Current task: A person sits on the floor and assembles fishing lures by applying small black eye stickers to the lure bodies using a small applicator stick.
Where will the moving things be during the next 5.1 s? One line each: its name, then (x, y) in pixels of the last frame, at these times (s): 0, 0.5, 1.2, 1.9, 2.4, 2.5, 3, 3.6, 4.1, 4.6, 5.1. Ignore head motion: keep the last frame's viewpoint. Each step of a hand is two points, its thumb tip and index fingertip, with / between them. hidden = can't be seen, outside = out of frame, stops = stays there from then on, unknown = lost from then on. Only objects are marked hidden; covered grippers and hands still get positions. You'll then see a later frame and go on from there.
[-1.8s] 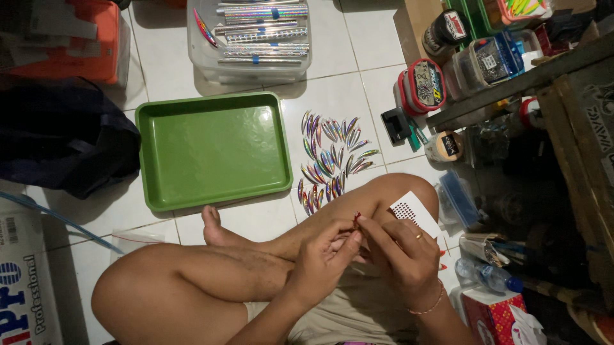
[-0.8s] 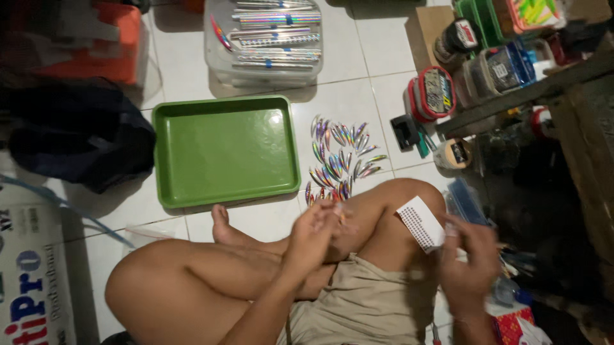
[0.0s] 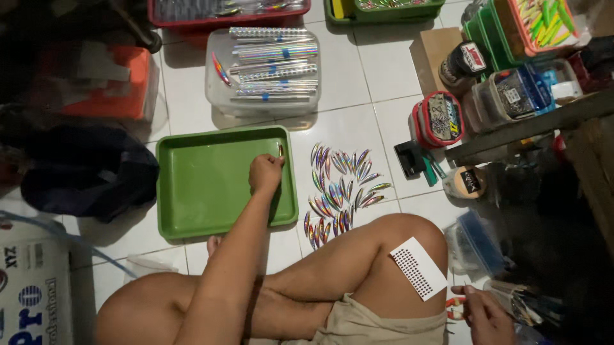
dark-backed shiny fishing lure: hidden hidden (352, 203) (345, 260) (341, 253) (342, 257) (334, 254) (364, 265) (406, 268) (394, 270) (394, 274)
left hand: (282, 158)/(278, 169) (308, 158)/(308, 150) (346, 202)/(360, 207) (341, 270)/(350, 271) (339, 276)/(353, 274) (338, 277)/(354, 275) (333, 275)/(355, 273) (362, 287)/(381, 286) (402, 284)/(427, 286) (390, 286)/(411, 291) (387, 285)/(410, 288)
right hand: (471, 288)/(453, 292) (458, 277)/(446, 282) (444, 251)/(446, 246) (382, 275)/(388, 272) (376, 270)/(378, 266) (376, 268)/(377, 264) (379, 260)/(382, 261) (407, 271)/(407, 267) (452, 281)/(454, 282) (440, 277)/(443, 271) (450, 284)/(455, 281)

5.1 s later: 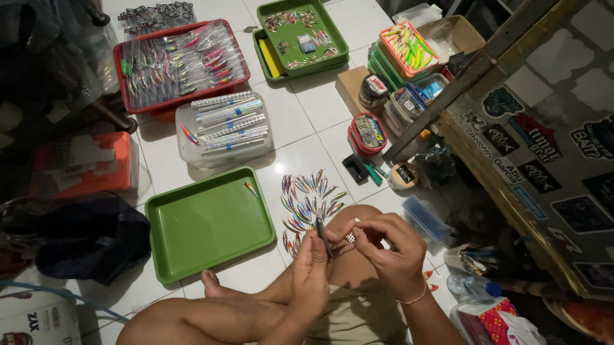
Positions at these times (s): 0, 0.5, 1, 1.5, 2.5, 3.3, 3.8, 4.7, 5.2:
dark-backed shiny fishing lure: (322, 233) (320, 233) (321, 231) (321, 231) (314, 232) (327, 240) (328, 238) (330, 238) (338, 248)
left hand: (318, 240)/(336, 241) (317, 240)/(335, 241) (319, 240)/(337, 240) (319, 238)/(337, 239) (316, 245)/(330, 241) (326, 246)/(338, 240) (327, 246)/(335, 234) (329, 249)/(342, 249) (334, 257)/(352, 264)
right hand: (357, 229)/(358, 226) (354, 229)/(355, 226) (355, 230)/(357, 225) (353, 228)/(354, 226) (347, 229)/(348, 225) (329, 237)/(332, 235) (331, 237)/(332, 235) (337, 239)/(338, 230) (344, 225)/(338, 231)

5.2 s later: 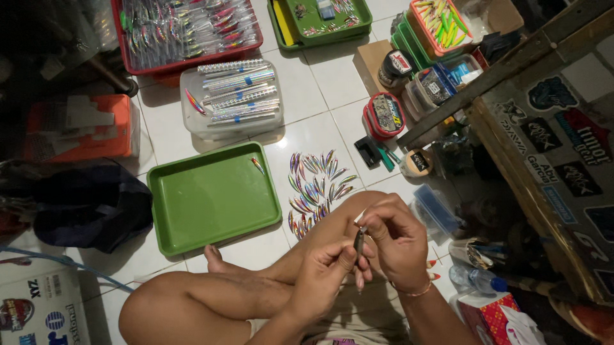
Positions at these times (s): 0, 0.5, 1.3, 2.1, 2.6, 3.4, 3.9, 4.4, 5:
dark-backed shiny fishing lure: (360, 241) (360, 244) (355, 246) (354, 244) (349, 239) (339, 214) (345, 215) (333, 214) (350, 226)
left hand: (354, 249)/(372, 257) (354, 251)/(368, 244) (348, 250)/(359, 252) (347, 249)/(361, 250) (340, 245)/(354, 246) (352, 213)/(344, 218) (369, 222)/(351, 224) (345, 217)/(339, 223) (356, 237)/(358, 222)
right hand: (370, 217)/(362, 223) (384, 207)/(394, 203) (378, 219)/(379, 227) (373, 228)/(360, 229) (422, 194)/(418, 210) (374, 221)/(379, 212) (372, 221)/(372, 217) (383, 218)/(386, 217) (374, 228)/(373, 219)

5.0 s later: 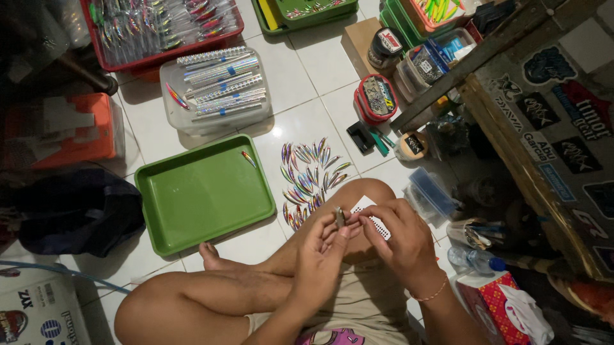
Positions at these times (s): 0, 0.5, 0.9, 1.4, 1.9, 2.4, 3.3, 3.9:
left hand: (346, 230)/(348, 213) (347, 234)/(350, 218) (349, 236)/(351, 224) (345, 236)/(348, 222) (344, 234)/(346, 223) (348, 239)/(348, 227) (352, 243)/(349, 229) (345, 240)/(344, 225)
right hand: (365, 219)/(363, 210) (366, 215)/(366, 212) (366, 216)/(365, 211) (364, 219)/(362, 212) (362, 217)/(360, 211) (350, 224)/(351, 219) (356, 232)/(354, 220) (363, 222)/(357, 213)

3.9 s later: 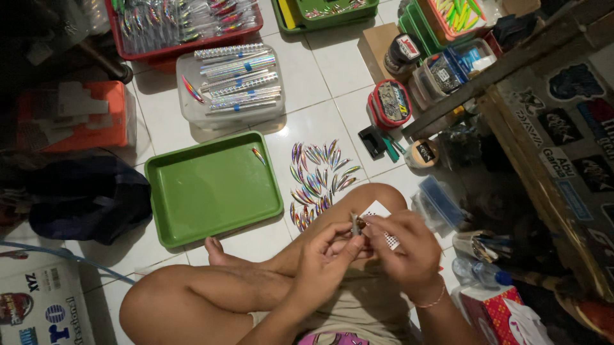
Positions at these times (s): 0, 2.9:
dark-backed shiny fishing lure: (355, 226) (255, 155)
right hand: (379, 228)/(374, 219) (417, 212)/(413, 201)

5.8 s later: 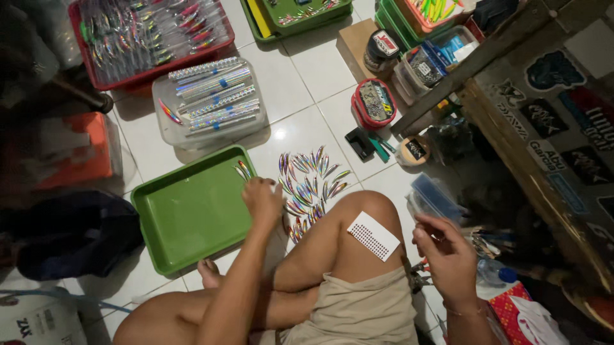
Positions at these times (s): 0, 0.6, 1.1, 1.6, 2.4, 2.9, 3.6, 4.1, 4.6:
green-backed shiny fishing lure: hidden hidden (315, 210) (325, 229) (340, 245) (331, 242) (342, 247) (349, 258) (351, 258)
left hand: (280, 184)/(273, 185) (278, 185)/(272, 185) (309, 213)/(318, 215) (332, 241)/(331, 230) (351, 258)/(357, 247) (343, 255)/(353, 245) (353, 264)/(363, 249) (359, 270)/(368, 257) (361, 270)/(368, 262)
right hand: (419, 231)/(419, 217) (422, 222)/(420, 209) (395, 228)/(394, 212) (375, 244)/(367, 222) (368, 254)/(377, 234) (369, 250)/(370, 244) (378, 249)/(377, 246) (358, 257)/(357, 251) (358, 258)/(358, 249)

